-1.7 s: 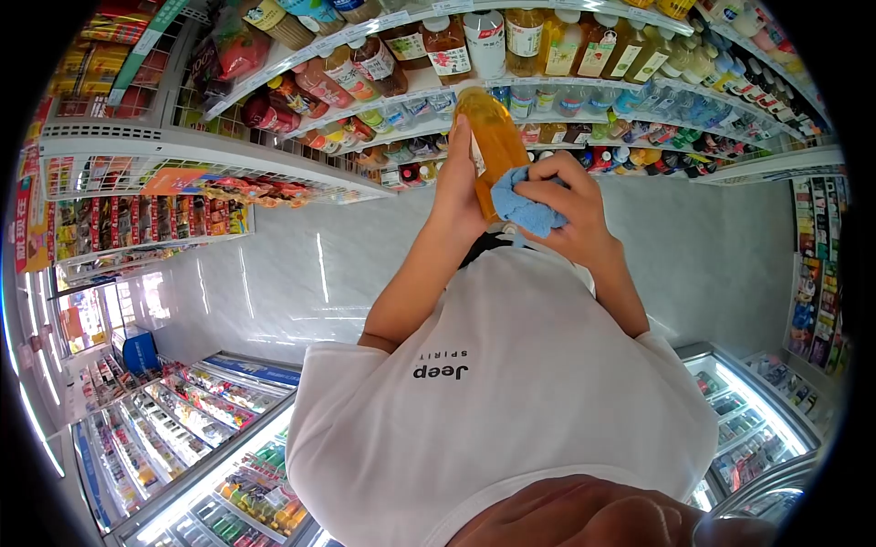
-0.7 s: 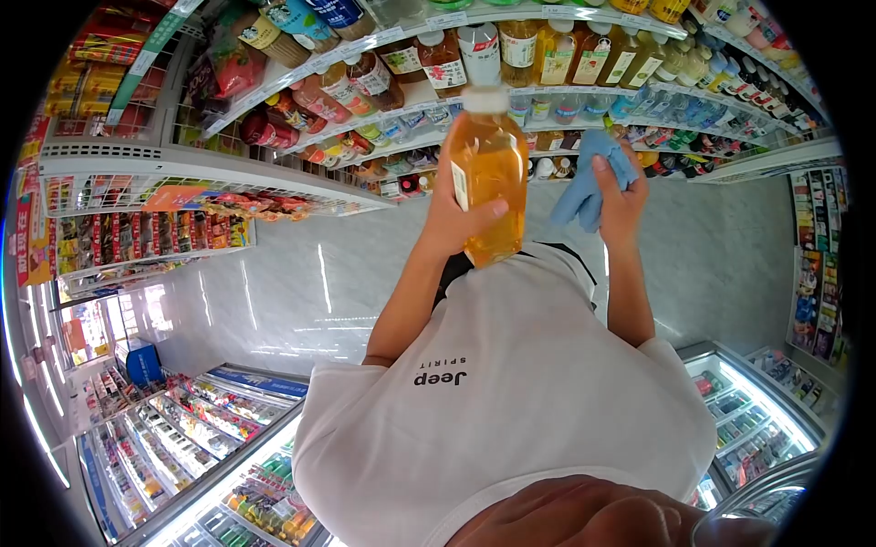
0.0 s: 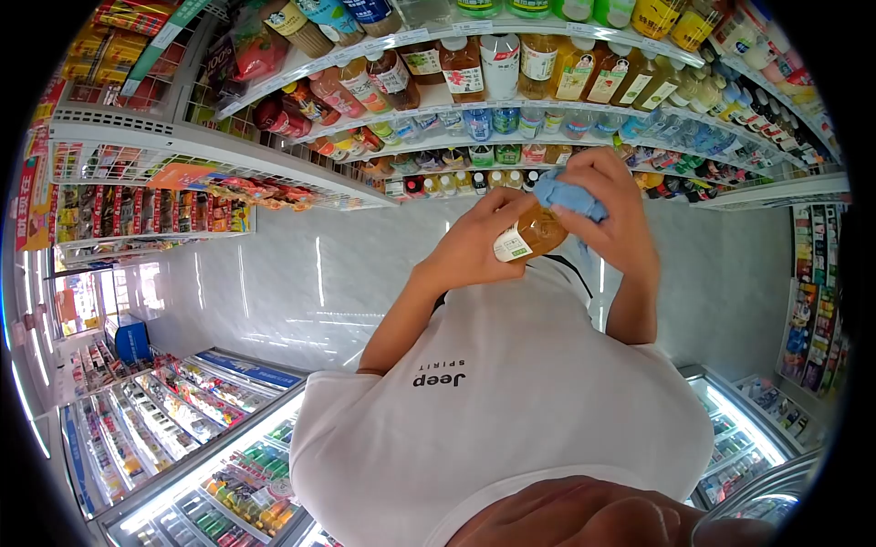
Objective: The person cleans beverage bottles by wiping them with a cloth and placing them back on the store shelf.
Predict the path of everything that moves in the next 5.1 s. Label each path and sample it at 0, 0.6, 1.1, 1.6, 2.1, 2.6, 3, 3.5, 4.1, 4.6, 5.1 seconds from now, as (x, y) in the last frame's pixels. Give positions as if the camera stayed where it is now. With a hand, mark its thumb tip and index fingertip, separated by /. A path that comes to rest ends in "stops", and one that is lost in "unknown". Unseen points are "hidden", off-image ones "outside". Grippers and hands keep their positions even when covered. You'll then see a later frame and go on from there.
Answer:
blue cleaning cloth: (569, 200) (567, 183) (581, 195) (568, 201) (606, 152) (592, 196) (591, 201) (588, 203) (579, 201) stops
amber tea bottle with green-and-white label: (528, 235) (526, 222) (535, 224) (545, 239) (508, 146) (415, 89) (413, 75) (422, 71) (413, 74) stops
left hand: (518, 260)/(540, 193) (511, 255)/(535, 185) (526, 264)/(546, 208) (483, 227)/(554, 250) (479, 153)/(489, 149) (430, 113)/(404, 80) (429, 93)/(408, 64) (427, 90)/(410, 58) (417, 75)/(389, 49) (473, 77)/(442, 45) (466, 92)/(445, 61)
right hand: (559, 199)/(565, 177) (549, 194)/(562, 163) (557, 199)/(574, 176) (550, 212)/(565, 180) (595, 133)/(603, 128) (583, 181)/(589, 176) (581, 186)/(587, 179) (581, 187)/(587, 179) (571, 186)/(577, 178) stops

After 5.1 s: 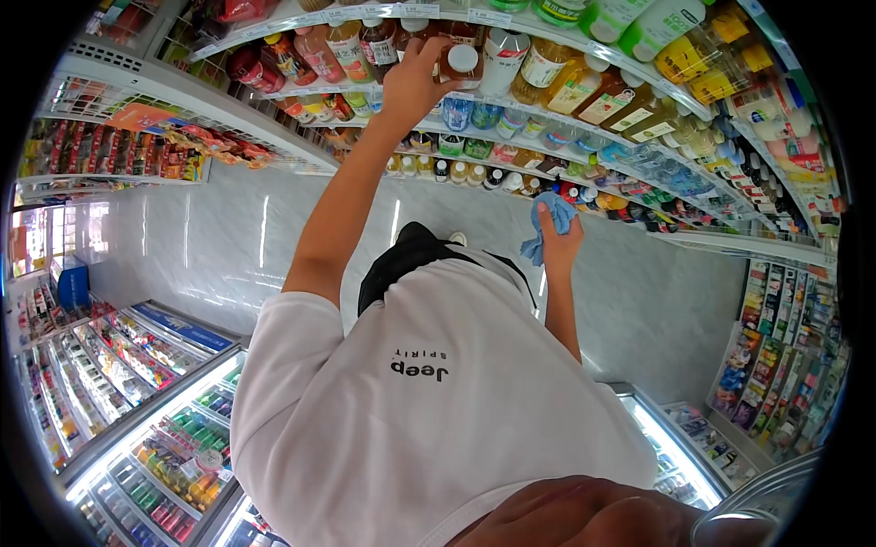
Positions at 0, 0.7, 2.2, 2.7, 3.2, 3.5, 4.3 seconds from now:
blue cleaning cloth: (549, 222) (563, 222) (544, 183) (500, 227) (517, 255) (535, 257) (566, 201)
amber tea bottle with red-and-white label: (461, 66) (449, 111) (492, 219) (484, 184) (480, 173) (499, 180) (510, 229)
left hand: (459, 82)/(447, 45) (453, 112)/(437, 73) (500, 175)/(501, 157) (473, 136)/(483, 130) (462, 121)/(503, 135) (465, 131)/(522, 142) (522, 212)/(516, 166)
right hand: (543, 205)/(550, 199) (605, 210)/(580, 187) (535, 180)/(552, 154) (496, 239)/(507, 216) (504, 259)/(523, 239) (530, 248)/(540, 226) (552, 190)/(577, 171)

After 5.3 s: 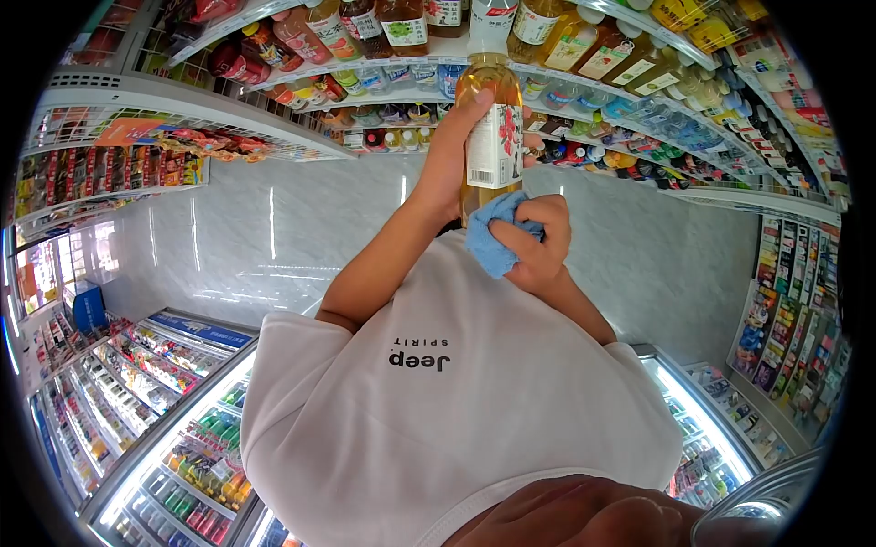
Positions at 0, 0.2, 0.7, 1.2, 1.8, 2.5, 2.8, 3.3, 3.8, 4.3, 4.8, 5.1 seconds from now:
blue cleaning cloth: (497, 231) (490, 221) (502, 216) (574, 158) (535, 144) (531, 208) (528, 210) (504, 213) (557, 129) (548, 155) (493, 240) (501, 213)
amber tea bottle with red-and-white label: (491, 141) (484, 134) (497, 148) (517, 184) (502, 196) (489, 150) (490, 142) (513, 143) (519, 186) (508, 194) (488, 157) (496, 160)
left hand: (481, 90)/(515, 97) (487, 96)/(494, 95) (485, 111)/(489, 99) (517, 159)/(526, 131) (521, 172)/(503, 117) (485, 117)/(502, 118) (476, 110)/(487, 109) (490, 117)/(497, 99) (524, 148)/(521, 125) (516, 152)/(503, 126) (467, 114)/(484, 114) (458, 115)/(495, 113)
right hand: (480, 240)/(490, 225) (481, 231)/(484, 212) (493, 219)/(501, 200) (561, 153)/(582, 129) (532, 152)/(537, 115) (525, 209)/(531, 179) (520, 222)/(527, 198) (505, 224)/(502, 201) (545, 127)/(559, 100) (533, 161)/(545, 132) (498, 256)/(488, 235) (499, 227)/(497, 203)

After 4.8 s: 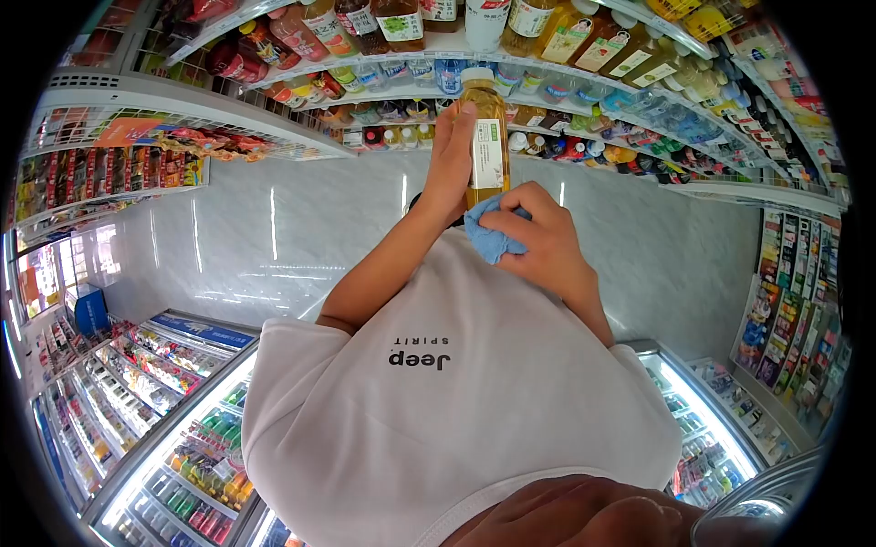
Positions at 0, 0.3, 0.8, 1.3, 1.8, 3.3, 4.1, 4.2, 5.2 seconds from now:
blue cleaning cloth: (491, 230) (499, 203) (549, 158) (602, 178) (561, 180) (514, 195) (523, 175) (525, 177) (558, 190)
amber tea bottle with red-and-white label: (485, 148) (491, 151) (510, 197) (512, 221) (517, 209) (467, 137) (445, 65) (449, 55) (458, 10)
left hand: (463, 104)/(481, 105) (453, 105)/(491, 103) (527, 173)/(518, 124) (526, 252)/(545, 166) (530, 242)/(530, 170) (431, 77)/(482, 93) (482, 78)/(432, 30) (484, 81)/(441, 30) (466, 30)/outside
right hand: (496, 246)/(486, 224) (497, 217)/(494, 191) (537, 167)/(552, 135) (594, 185)/(600, 144) (564, 182)/(557, 150) (497, 201)/(501, 209) (516, 177)/(532, 143) (519, 178)/(533, 146) (556, 187)/(568, 170)

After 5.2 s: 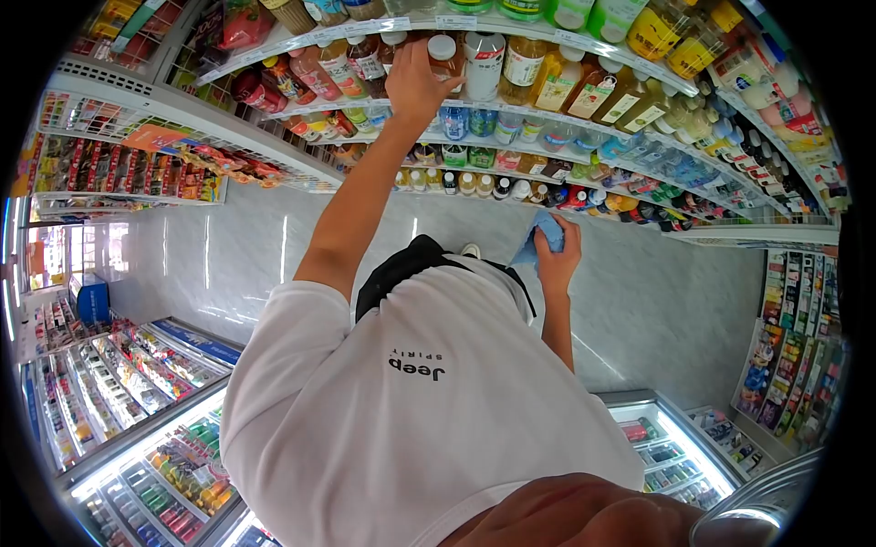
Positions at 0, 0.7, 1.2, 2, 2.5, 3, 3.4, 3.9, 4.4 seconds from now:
blue cleaning cloth: (542, 235) (538, 234) (538, 234) (540, 234) (541, 233) (548, 231) (551, 224) (515, 228) (535, 147)
white drink bottle with black cap: (483, 66) (483, 66) (483, 66) (487, 63) (488, 60) (486, 84) (454, 137) (473, 165) (494, 191)
left hand: (462, 80)/(430, 45) (445, 75)/(422, 33) (465, 73)/(441, 35) (499, 65)/(468, 34) (502, 80)/(471, 42) (504, 102)/(471, 61) (451, 116)/(448, 92) (434, 106)/(498, 123) (480, 135)/(506, 140)
right hand: (541, 231)/(553, 215) (537, 228)/(548, 214) (538, 229)/(549, 213) (539, 229)/(550, 214) (537, 229)/(550, 214) (540, 232)/(554, 212) (547, 229)/(562, 209) (499, 233)/(512, 205) (523, 154)/(539, 130)

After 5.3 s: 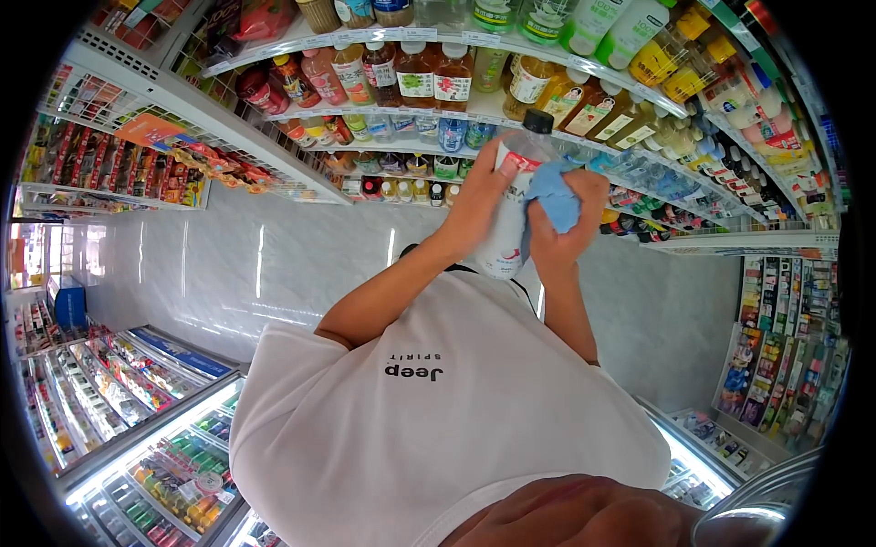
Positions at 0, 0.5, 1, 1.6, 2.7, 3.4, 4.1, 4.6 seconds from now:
blue cleaning cloth: (554, 194) (616, 257) (552, 163) (498, 251) (568, 183) (514, 232) (561, 171) (508, 188)
white drink bottle with black cap: (515, 200) (558, 220) (505, 216) (482, 182) (520, 213) (504, 175) (511, 215) (500, 195)
left hand: (509, 161)/(519, 137) (555, 269)/(572, 170) (510, 165)/(515, 146) (451, 123)/(496, 134) (526, 173)/(538, 170) (483, 121)/(512, 131) (516, 157)/(532, 174) (482, 136)/(516, 148)
right hand: (528, 199)/(559, 177) (590, 250)/(634, 227) (534, 170)/(559, 145) (487, 259)/(497, 237) (552, 185)/(571, 160) (504, 237)/(517, 214) (539, 174)/(566, 150) (510, 199)/(510, 171)

